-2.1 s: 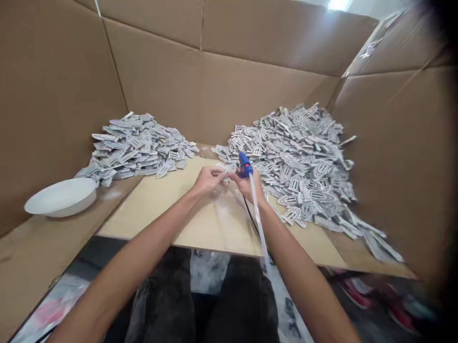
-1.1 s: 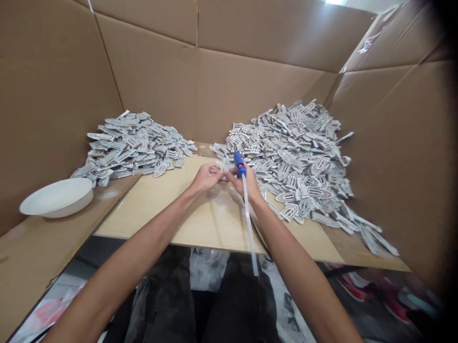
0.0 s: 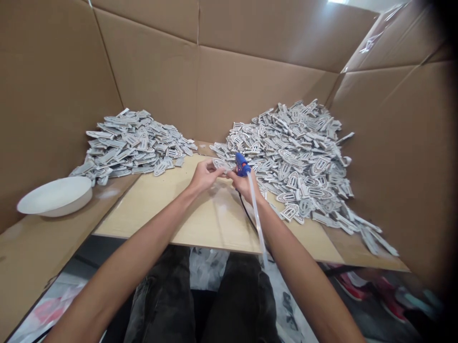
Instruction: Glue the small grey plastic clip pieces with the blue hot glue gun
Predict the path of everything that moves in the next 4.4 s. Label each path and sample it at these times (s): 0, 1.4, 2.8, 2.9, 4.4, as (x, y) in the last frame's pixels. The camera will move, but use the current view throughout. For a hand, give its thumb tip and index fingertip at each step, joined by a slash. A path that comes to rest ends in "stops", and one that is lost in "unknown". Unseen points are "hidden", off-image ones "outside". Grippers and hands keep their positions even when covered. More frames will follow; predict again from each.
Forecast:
left hand: (230, 169)/(225, 167) (233, 170)/(225, 175) (226, 166)/(221, 164) (227, 164)/(221, 165) (227, 157)/(222, 165)
right hand: (227, 171)/(234, 175) (226, 166)/(235, 172) (225, 168)/(235, 171) (223, 169)/(233, 172) (216, 172)/(227, 174)

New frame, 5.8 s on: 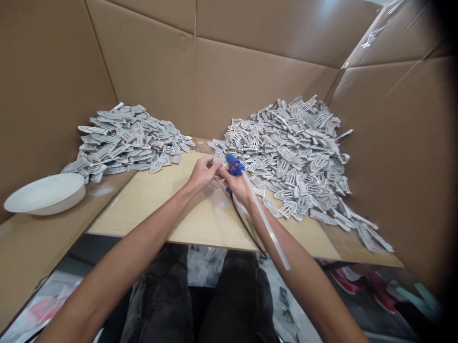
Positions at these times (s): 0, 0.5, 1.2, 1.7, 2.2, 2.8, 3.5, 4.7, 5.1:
blue hot glue gun: (234, 165) (241, 159) (233, 164) (229, 167) (243, 159) (235, 164) (234, 165) (246, 157) (259, 158)
left hand: (226, 162)/(221, 166) (218, 163)/(216, 159) (221, 168)/(219, 161) (218, 168)/(219, 161) (217, 166)/(211, 165) (217, 161)/(212, 166) (218, 161)/(212, 164) (186, 131)/(181, 128) (216, 174)/(220, 162)
right hand: (217, 165)/(224, 173) (235, 156)/(226, 169) (226, 161)/(225, 179) (218, 166)/(224, 180) (233, 156)/(237, 170) (230, 161)/(229, 181) (226, 164)/(236, 183) (241, 152)/(240, 172) (252, 150)/(247, 169)

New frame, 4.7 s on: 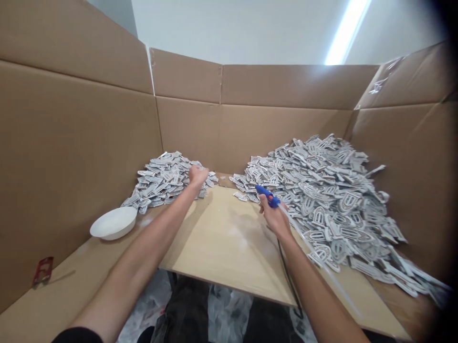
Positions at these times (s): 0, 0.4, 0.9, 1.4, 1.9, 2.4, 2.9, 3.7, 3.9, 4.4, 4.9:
blue hot glue gun: (268, 196) (281, 197) (260, 208) (248, 209) (249, 208) (261, 203) (264, 199) (260, 197) (258, 198) stops
small grey plastic clip: (241, 196) (242, 198) (235, 204) (231, 200) (232, 205) (239, 206) (236, 205) (244, 209) (244, 208) (245, 208) (235, 202)
left hand: (213, 171)/(209, 168) (239, 209)/(242, 197) (233, 206)/(230, 207) (230, 200)/(227, 201) (233, 205)/(234, 204) (248, 213)/(240, 208) (245, 211)/(237, 205) (254, 219)/(247, 205) (253, 218)/(247, 205) (251, 210)/(245, 209) (239, 200)/(237, 201)
right hand: (262, 192)/(263, 210) (273, 189)/(269, 207) (259, 227)/(258, 220) (250, 225)/(247, 218) (254, 225)/(249, 219) (248, 211)/(254, 212) (249, 204)/(251, 205) (249, 204)/(253, 203) (247, 206)/(252, 205) (248, 211)/(253, 208) (248, 199)/(249, 209)

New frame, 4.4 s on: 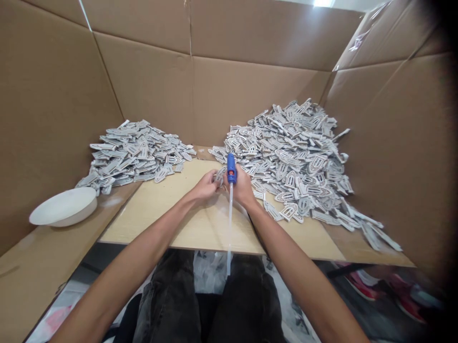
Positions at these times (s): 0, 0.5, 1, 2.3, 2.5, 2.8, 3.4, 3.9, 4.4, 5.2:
blue hot glue gun: (231, 169) (233, 166) (229, 170) (220, 174) (223, 171) (233, 167) (229, 171) (230, 170) (244, 163) (241, 167)
small grey plastic clip: (220, 175) (210, 170) (210, 169) (210, 166) (207, 167) (208, 168) (211, 171) (211, 172) (208, 173) (202, 180)
left hand: (228, 179)/(222, 178) (216, 170)/(214, 171) (217, 175)/(214, 168) (217, 177)/(214, 166) (214, 173)/(209, 166) (210, 167)/(206, 171) (211, 168)/(210, 174) (213, 167)/(209, 174) (209, 170)/(207, 174) (205, 178)/(203, 182)
right hand: (225, 179)/(230, 176) (224, 167)/(227, 178) (222, 168)/(226, 187) (211, 178)/(219, 182) (215, 172)/(224, 179) (225, 166)/(230, 183) (221, 172)/(227, 187) (222, 172)/(229, 188) (239, 156)/(237, 171) (234, 176)/(236, 170)

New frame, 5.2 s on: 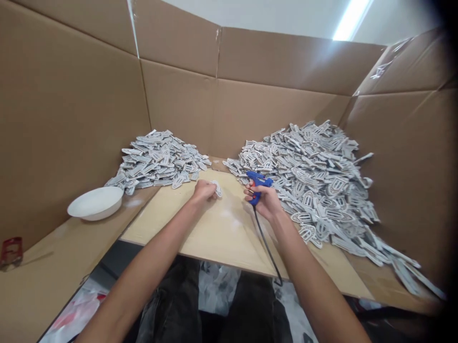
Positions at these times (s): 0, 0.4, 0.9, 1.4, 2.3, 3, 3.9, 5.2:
blue hot glue gun: (258, 182) (262, 180) (270, 180) (261, 196) (263, 178) (262, 178) (261, 181) (249, 182)
small grey plastic clip: hidden hidden hidden hidden (241, 198) (232, 185) (237, 182) (230, 183)
left hand: (220, 189)/(217, 192) (191, 150)/(189, 147) (226, 190)/(223, 187) (231, 204)/(228, 200) (247, 196)/(240, 198) (237, 181)/(230, 181) (244, 184)/(236, 178) (238, 183)/(236, 183)
right hand: (251, 190)/(253, 184) (253, 187)/(257, 182) (258, 182)/(261, 185) (264, 212)/(263, 207) (247, 186)/(248, 189) (247, 187)/(249, 189) (244, 186)/(245, 188) (246, 180)/(243, 191)

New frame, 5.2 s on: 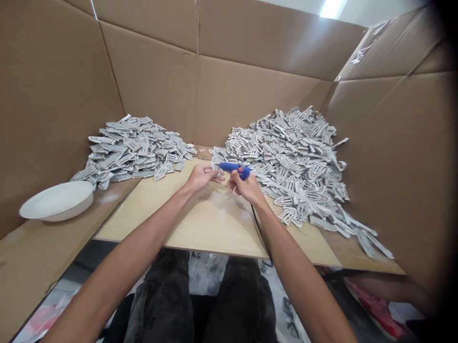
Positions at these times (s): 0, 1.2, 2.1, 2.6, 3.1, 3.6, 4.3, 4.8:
blue hot glue gun: (235, 170) (226, 174) (242, 166) (236, 170) (235, 170) (235, 171) (252, 163) (243, 167)
small grey plastic clip: (215, 171) (213, 170) (212, 166) (216, 171) (216, 171) (216, 171) (203, 178) (190, 183)
left hand: (224, 171)/(222, 171) (220, 172)/(219, 170) (220, 166)/(216, 168) (217, 169)/(215, 167) (219, 169)/(216, 168) (218, 170)/(217, 169) (207, 176)/(203, 175) (190, 180)/(188, 178)
right hand: (231, 168)/(229, 179) (219, 174)/(227, 180) (236, 165)/(231, 176) (230, 169)/(230, 187) (229, 170)/(232, 189) (228, 171)/(235, 189) (243, 159)/(242, 179) (236, 163)/(239, 179)

